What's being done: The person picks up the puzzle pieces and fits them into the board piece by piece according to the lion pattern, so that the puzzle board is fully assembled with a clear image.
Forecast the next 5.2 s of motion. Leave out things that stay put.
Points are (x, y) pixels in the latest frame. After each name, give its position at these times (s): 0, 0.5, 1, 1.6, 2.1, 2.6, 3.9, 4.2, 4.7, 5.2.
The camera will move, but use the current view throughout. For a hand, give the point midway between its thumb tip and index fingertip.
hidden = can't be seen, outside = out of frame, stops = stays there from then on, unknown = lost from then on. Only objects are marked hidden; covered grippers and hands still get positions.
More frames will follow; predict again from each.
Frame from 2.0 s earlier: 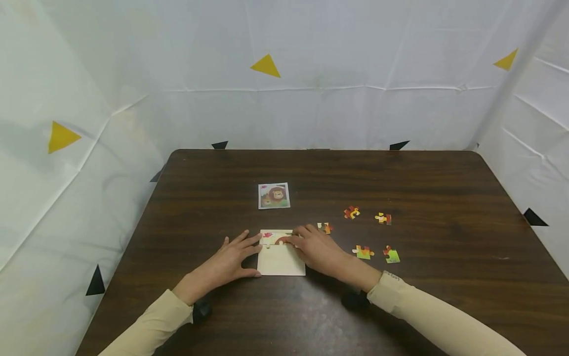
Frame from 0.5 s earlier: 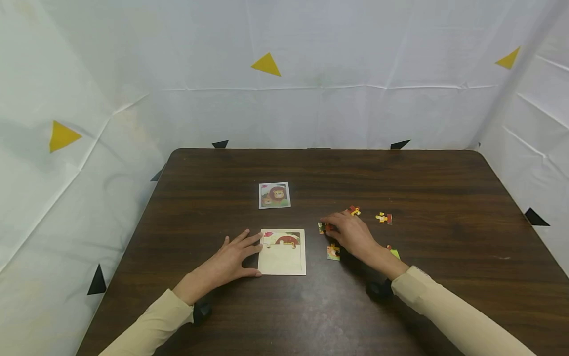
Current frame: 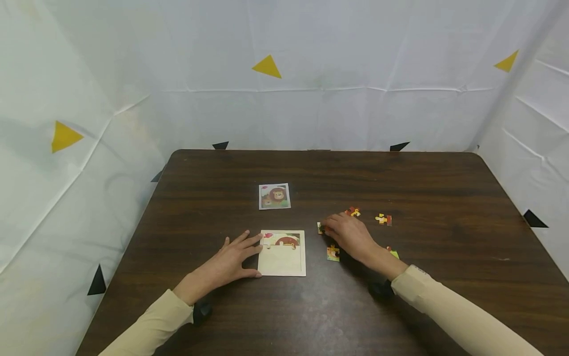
green and orange puzzle piece with pale corner: (322, 228) (316, 229) (309, 229) (294, 239) (279, 245) (270, 247) (267, 251) stops
right hand: (323, 226) (319, 230) (312, 232) (298, 238) (283, 246) (275, 248) (271, 251) stops

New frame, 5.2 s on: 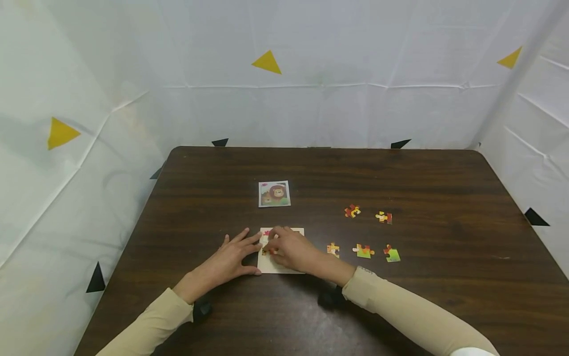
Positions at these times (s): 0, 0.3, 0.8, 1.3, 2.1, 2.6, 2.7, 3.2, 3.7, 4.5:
red and yellow lion mane puzzle piece: (352, 211) (352, 211) (352, 211) (352, 211) (352, 211) (352, 212) (350, 212) (347, 212) (345, 211) (340, 207)
right hand: (271, 250) (270, 247) (288, 230) (314, 218) (345, 209) (347, 210) (345, 211) (342, 209) (341, 209) (336, 207)

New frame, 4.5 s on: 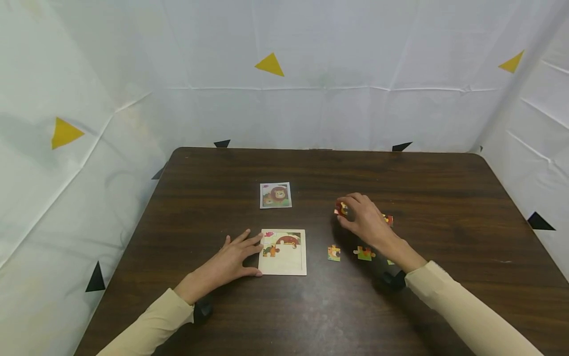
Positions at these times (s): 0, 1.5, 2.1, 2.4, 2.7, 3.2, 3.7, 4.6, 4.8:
red and yellow lion mane puzzle piece: (341, 209) (309, 219) (300, 224) (295, 229) (290, 235) (285, 245) (284, 248) stops
right hand: (337, 209) (307, 221) (299, 227) (293, 233) (288, 240) (284, 248) (281, 254) stops

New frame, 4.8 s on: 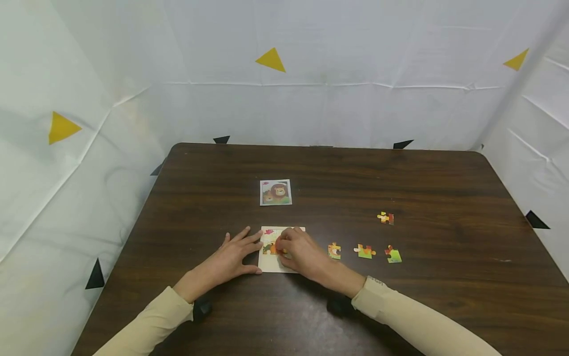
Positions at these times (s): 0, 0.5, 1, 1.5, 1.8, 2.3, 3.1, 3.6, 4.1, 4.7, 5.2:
right hand: (281, 251) (281, 252) (281, 252) (282, 250) (282, 248) (296, 234) (322, 222) (364, 213) (380, 215) stops

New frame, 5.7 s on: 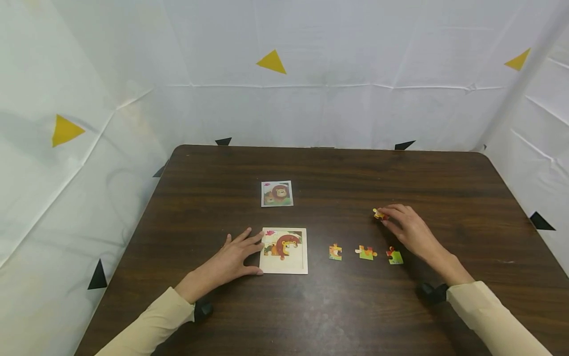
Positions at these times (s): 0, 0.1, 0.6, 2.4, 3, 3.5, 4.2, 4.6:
yellow and brown lion face puzzle piece: (380, 214) (379, 214) (374, 210) (315, 232) (302, 239) (298, 243) (295, 247) (294, 248)
right hand: (379, 216) (378, 215) (374, 214) (319, 239) (306, 242) (300, 248) stops

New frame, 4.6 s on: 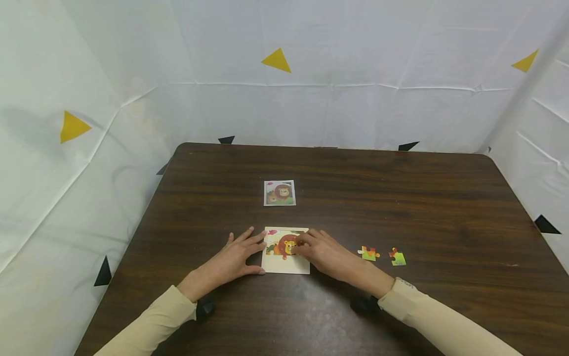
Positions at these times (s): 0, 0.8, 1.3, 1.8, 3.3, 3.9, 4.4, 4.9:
right hand: (300, 251) (299, 251) (299, 251) (298, 252) (308, 238) (318, 238) (328, 248) (333, 250)

